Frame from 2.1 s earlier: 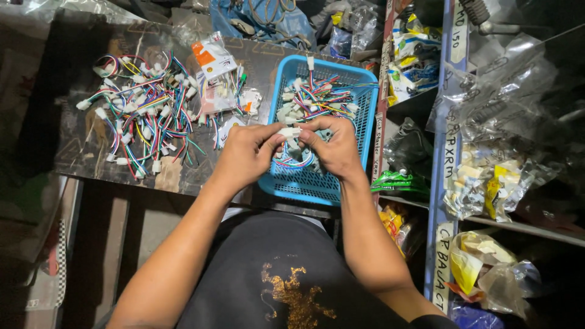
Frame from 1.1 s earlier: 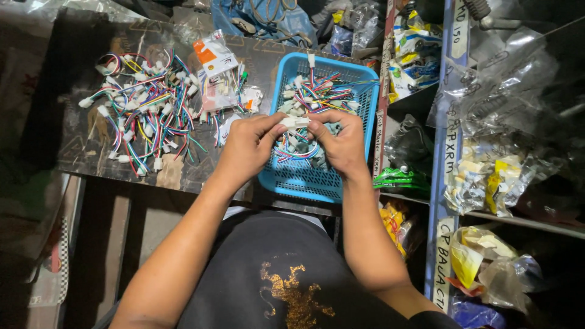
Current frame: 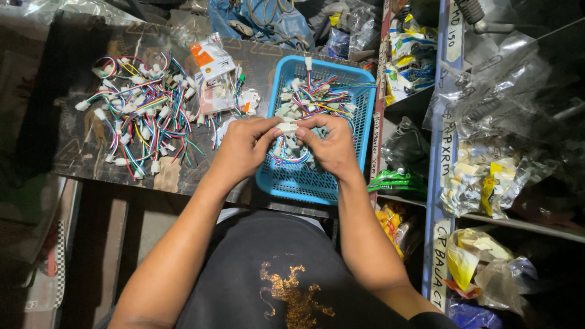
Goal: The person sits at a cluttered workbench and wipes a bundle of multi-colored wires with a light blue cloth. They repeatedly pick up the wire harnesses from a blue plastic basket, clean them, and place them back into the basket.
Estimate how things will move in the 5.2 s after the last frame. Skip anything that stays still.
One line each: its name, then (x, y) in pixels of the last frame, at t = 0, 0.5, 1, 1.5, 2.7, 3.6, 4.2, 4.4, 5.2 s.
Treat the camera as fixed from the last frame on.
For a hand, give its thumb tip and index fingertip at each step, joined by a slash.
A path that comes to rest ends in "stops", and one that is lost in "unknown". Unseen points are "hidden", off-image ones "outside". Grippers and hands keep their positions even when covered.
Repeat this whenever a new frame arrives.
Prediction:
light blue cloth: (315, 150) (316, 151) (320, 151) (319, 156) (318, 159) (318, 159) (327, 150) (333, 143) (336, 145)
looped multicolored wire harness with white connectors: (289, 143) (291, 142) (296, 134) (301, 138) (301, 142) (297, 141) (295, 136) (293, 138) (296, 147)
left hand: (278, 130)/(284, 123) (284, 131)/(287, 123) (271, 120)/(277, 111) (286, 126)/(292, 115) (284, 125)/(295, 116) (283, 127)/(292, 119) (281, 131)/(286, 124) (280, 134)/(282, 128) (288, 143)/(290, 140)
right hand: (295, 130)/(295, 127) (296, 130)/(296, 128) (319, 122)/(320, 114) (327, 132)/(328, 125) (325, 136)/(326, 128) (318, 135)/(318, 129) (309, 135)/(311, 128) (303, 136)/(304, 133) (303, 148)/(314, 149)

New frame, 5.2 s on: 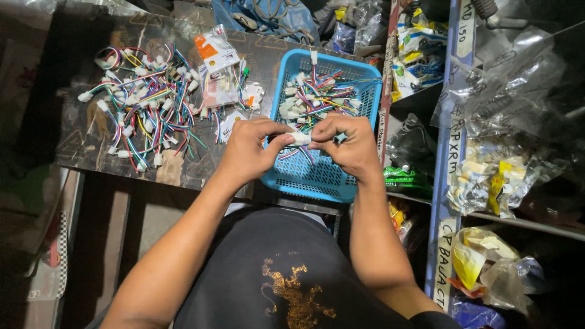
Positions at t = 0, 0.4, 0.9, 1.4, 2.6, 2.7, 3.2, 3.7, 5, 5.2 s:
light blue cloth: (339, 139) (335, 141) (333, 138) (326, 145) (281, 153) (261, 152) (191, 152) (209, 144) (278, 113) (297, 113)
multicolored wire harness with white connector: hidden hidden hidden hidden hidden hidden (171, 129) (189, 120) (259, 124) (279, 117)
left hand: (290, 137)/(292, 134) (286, 136)/(290, 132) (284, 126)/(291, 126) (277, 134)/(281, 129) (238, 146)/(243, 140) (224, 142)/(229, 137) (173, 142)/(174, 136) (187, 128)/(193, 131) (265, 131)/(265, 131) (278, 132)/(275, 128)
right hand: (306, 142)/(316, 143) (302, 145)/(313, 145) (303, 139)/(313, 137) (297, 139)/(299, 135) (274, 136)/(274, 130) (250, 132)/(248, 126) (177, 131)/(181, 116) (196, 117)/(199, 115) (267, 114)/(270, 122) (275, 107)/(278, 115)

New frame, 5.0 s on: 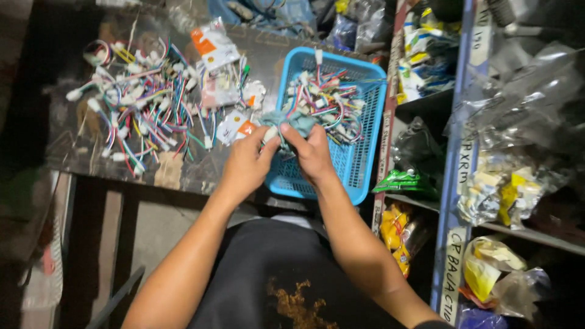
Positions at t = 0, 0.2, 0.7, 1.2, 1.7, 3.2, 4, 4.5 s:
light blue cloth: (291, 125) (312, 126) (341, 113) (348, 107) (338, 112) (357, 103) (308, 131) (314, 131)
multicolored wire harness with white connector: (271, 135) (291, 128) (309, 131) (317, 122) (322, 124) (319, 133) (300, 115) (299, 109)
left hand: (277, 143)/(275, 141) (290, 143)/(285, 138) (309, 139)/(302, 133) (309, 127)/(313, 122) (324, 126)/(327, 127) (311, 132)/(314, 142) (302, 98)/(301, 99) (311, 105)/(314, 103)
right hand: (280, 126)/(283, 133) (289, 119)/(292, 127) (351, 99)/(350, 94) (349, 95)/(350, 96) (333, 110)/(334, 112) (378, 93)/(373, 91) (309, 136)/(306, 135) (308, 126)/(302, 126)

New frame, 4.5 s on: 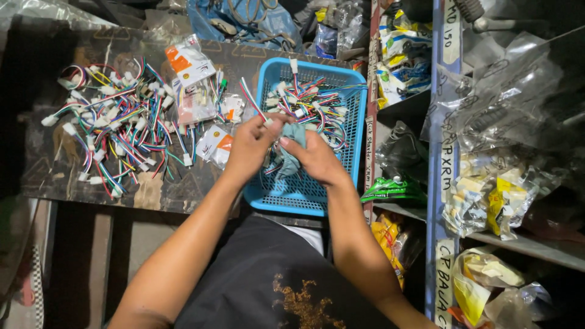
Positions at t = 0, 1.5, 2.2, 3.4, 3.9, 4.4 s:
light blue cloth: (291, 146) (305, 132) (338, 125) (361, 134) (307, 146) (274, 158)
multicolored wire harness with white connector: (271, 125) (276, 139) (301, 143) (265, 123) (281, 134) (264, 142)
left hand: (281, 121)/(286, 118) (295, 140)/(286, 126) (307, 154)/(300, 159) (274, 125)/(256, 113) (297, 131)/(292, 126) (268, 151)/(270, 151)
right hand: (284, 143)/(279, 142) (297, 127)/(295, 123) (352, 115)/(342, 112) (383, 118)/(375, 116) (307, 128)/(310, 131) (273, 130)/(275, 139)

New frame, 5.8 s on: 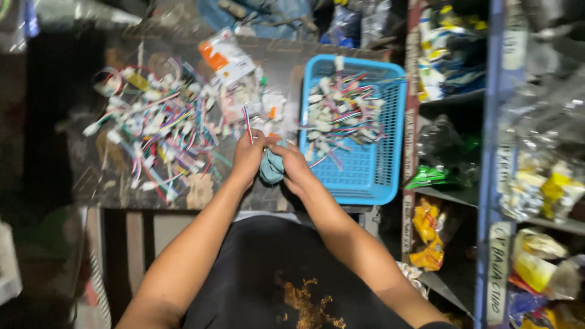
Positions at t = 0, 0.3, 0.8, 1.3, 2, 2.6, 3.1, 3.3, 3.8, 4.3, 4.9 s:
light blue cloth: (271, 166) (299, 161) (332, 143) (341, 138) (312, 155) (352, 135) (345, 132) (339, 133) (356, 124) (350, 129) (346, 130)
multicolored wire harness with white connector: (252, 135) (288, 125) (319, 113) (324, 135) (300, 128) (335, 126) (331, 138) (325, 140) (341, 136) (336, 132) (337, 130)
left hand: (265, 137)/(267, 137) (295, 121)/(293, 123) (321, 112)/(308, 102) (328, 125)/(324, 119) (305, 133)/(304, 125) (331, 132)/(329, 112) (334, 146)/(331, 131) (328, 146)/(325, 134) (344, 139)/(340, 134) (339, 134)/(336, 128) (341, 135)/(339, 130)
right hand: (268, 144)/(268, 140) (300, 137)/(297, 135) (346, 121)/(340, 122) (367, 123)/(356, 121) (303, 145)/(306, 145) (357, 132)/(350, 121) (342, 124)/(343, 119) (336, 128)/(332, 134) (360, 117)/(362, 111) (346, 122)/(351, 120) (348, 124)/(347, 122)

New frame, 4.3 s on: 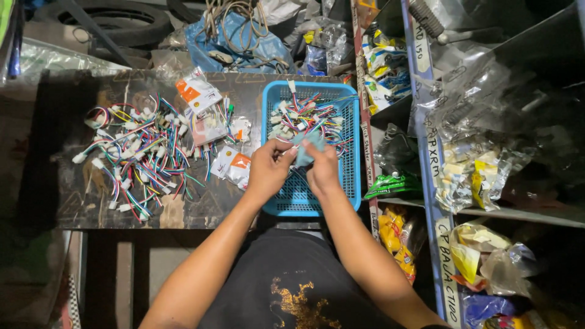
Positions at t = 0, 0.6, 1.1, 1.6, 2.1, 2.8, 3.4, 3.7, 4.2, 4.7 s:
light blue cloth: (308, 147) (305, 148) (314, 146) (304, 151) (292, 154) (291, 169) (315, 160) (321, 155) (328, 146) (309, 170)
multicolored wire harness with white connector: (293, 149) (293, 147) (291, 150) (263, 138) (282, 159) (269, 171) (297, 180) (302, 179) (295, 179) (295, 166)
left hand: (294, 151)/(293, 146) (294, 151)/(293, 146) (291, 151)/(289, 147) (263, 141)/(257, 136) (283, 157)/(273, 155) (267, 171)/(263, 168) (296, 183)/(299, 178) (302, 183)/(303, 177) (295, 184)/(296, 178) (298, 174)/(291, 166)
right hand: (303, 140)/(308, 139) (307, 142)/(306, 141) (325, 137)/(319, 132) (314, 143)/(312, 137) (295, 151)/(295, 147) (292, 164)/(293, 159) (317, 156)/(319, 153) (326, 149)/(327, 144) (335, 137)/(336, 132) (306, 165)/(307, 161)

